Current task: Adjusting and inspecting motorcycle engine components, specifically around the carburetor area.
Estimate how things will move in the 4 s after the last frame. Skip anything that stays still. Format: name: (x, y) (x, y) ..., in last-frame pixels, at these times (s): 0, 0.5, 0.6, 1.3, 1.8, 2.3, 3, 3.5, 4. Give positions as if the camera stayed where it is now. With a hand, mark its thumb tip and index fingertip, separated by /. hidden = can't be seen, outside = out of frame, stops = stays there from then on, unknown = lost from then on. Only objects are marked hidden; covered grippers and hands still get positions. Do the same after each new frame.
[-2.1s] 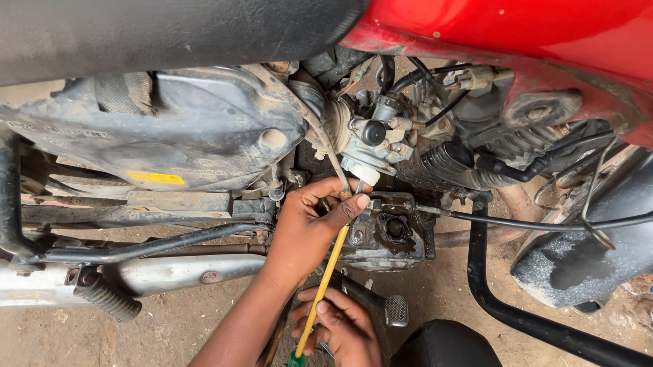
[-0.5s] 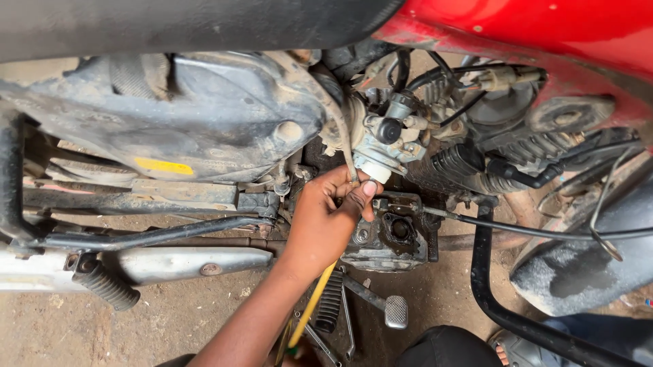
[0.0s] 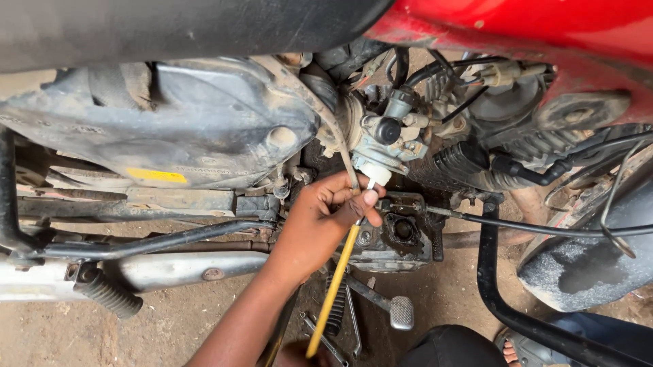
yellow screwdriver with green handle: (333, 292) (330, 292) (327, 287) (341, 295) (340, 293) (343, 290) (348, 289) (313, 331) (294, 346)
small brass carburetor jet: hidden (377, 177) (376, 177) (380, 178) (379, 176) (374, 171) (366, 183) (360, 192) (313, 206)
dusty beige rubber hose: (322, 110) (328, 95) (328, 92) (332, 97) (330, 94) (320, 92) (338, 89) (330, 92) (330, 92)
left hand: (376, 197)/(384, 193) (374, 188)/(385, 200) (377, 191)/(384, 198) (380, 192)/(383, 199) (385, 191)/(387, 191) (386, 186)/(367, 191) (381, 177)/(380, 181) (350, 207)/(345, 211) (318, 180)/(329, 189)

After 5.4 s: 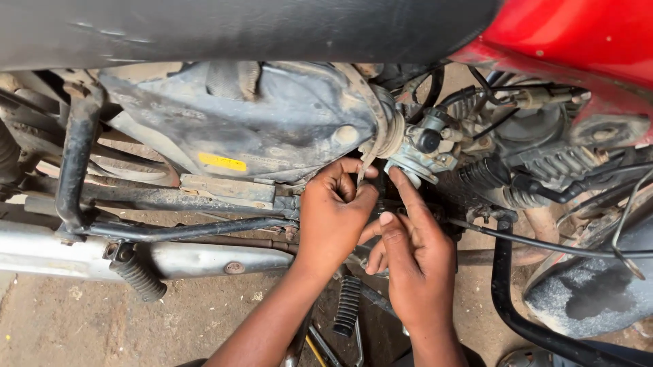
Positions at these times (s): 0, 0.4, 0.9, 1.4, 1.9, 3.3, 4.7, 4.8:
dusty beige rubber hose: (375, 108) (379, 104) (375, 104) (377, 107) (371, 105) (374, 99) (360, 97) (361, 96)
left hand: (369, 187)/(372, 174) (379, 176)/(380, 162) (374, 177)/(370, 174) (376, 175)/(372, 173) (373, 177)/(367, 168) (376, 172)/(370, 166) (378, 178)/(380, 166) (379, 178)/(380, 165)
right hand: (385, 218)/(395, 174) (388, 220)/(394, 173) (397, 217)/(391, 180) (416, 197)/(407, 174) (413, 198)/(403, 183) (426, 186)/(397, 166) stops

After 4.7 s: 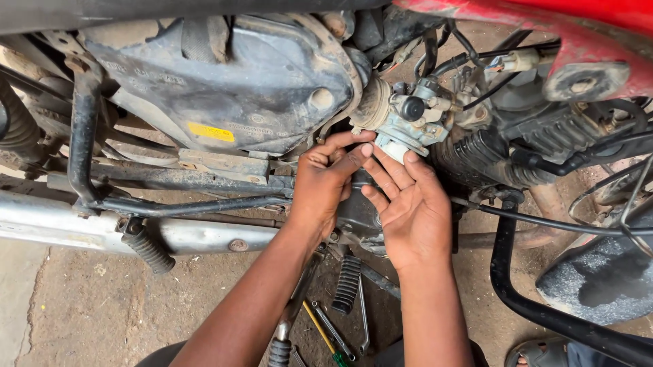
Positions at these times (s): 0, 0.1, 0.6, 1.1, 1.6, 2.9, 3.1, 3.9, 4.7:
dusty beige rubber hose: (348, 66) (348, 66) (363, 68) (364, 64) (354, 67) (360, 59) (361, 59) (349, 66) (354, 69)
left hand: (368, 150)/(371, 137) (369, 150)/(371, 136) (368, 146)/(370, 137) (368, 145)/(369, 137) (367, 144)/(373, 138) (365, 138)/(369, 133) (355, 148)/(365, 170) (369, 168)/(370, 146) (365, 148)/(362, 130)
right hand: (418, 157)/(391, 144) (418, 157)/(391, 144) (415, 156)/(390, 143) (410, 153)/(388, 139) (414, 152)/(392, 140) (409, 150)/(401, 138) (409, 153)/(405, 138) (413, 155)/(411, 136) (417, 151)/(410, 135)

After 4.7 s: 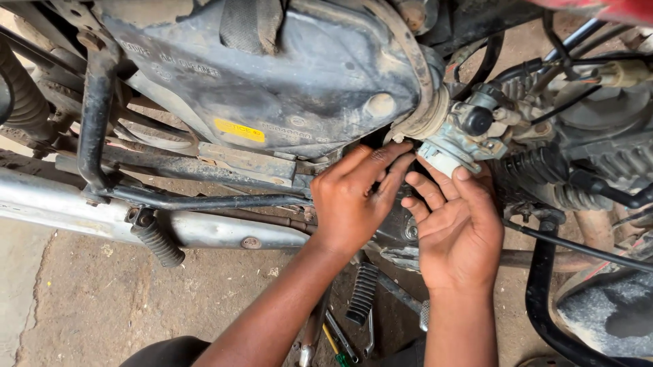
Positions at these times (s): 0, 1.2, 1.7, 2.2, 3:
white plastic carburetor float: (444, 163) (444, 163) (441, 167) (435, 174) (435, 196)
left hand: (404, 163)/(404, 142) (396, 160)/(401, 147) (397, 170)/(400, 154) (393, 170)/(399, 156) (372, 201)/(386, 186)
right hand: (467, 174)/(457, 153) (456, 175)/(453, 150) (456, 179)/(458, 152) (450, 183)/(458, 151) (469, 203)/(443, 176)

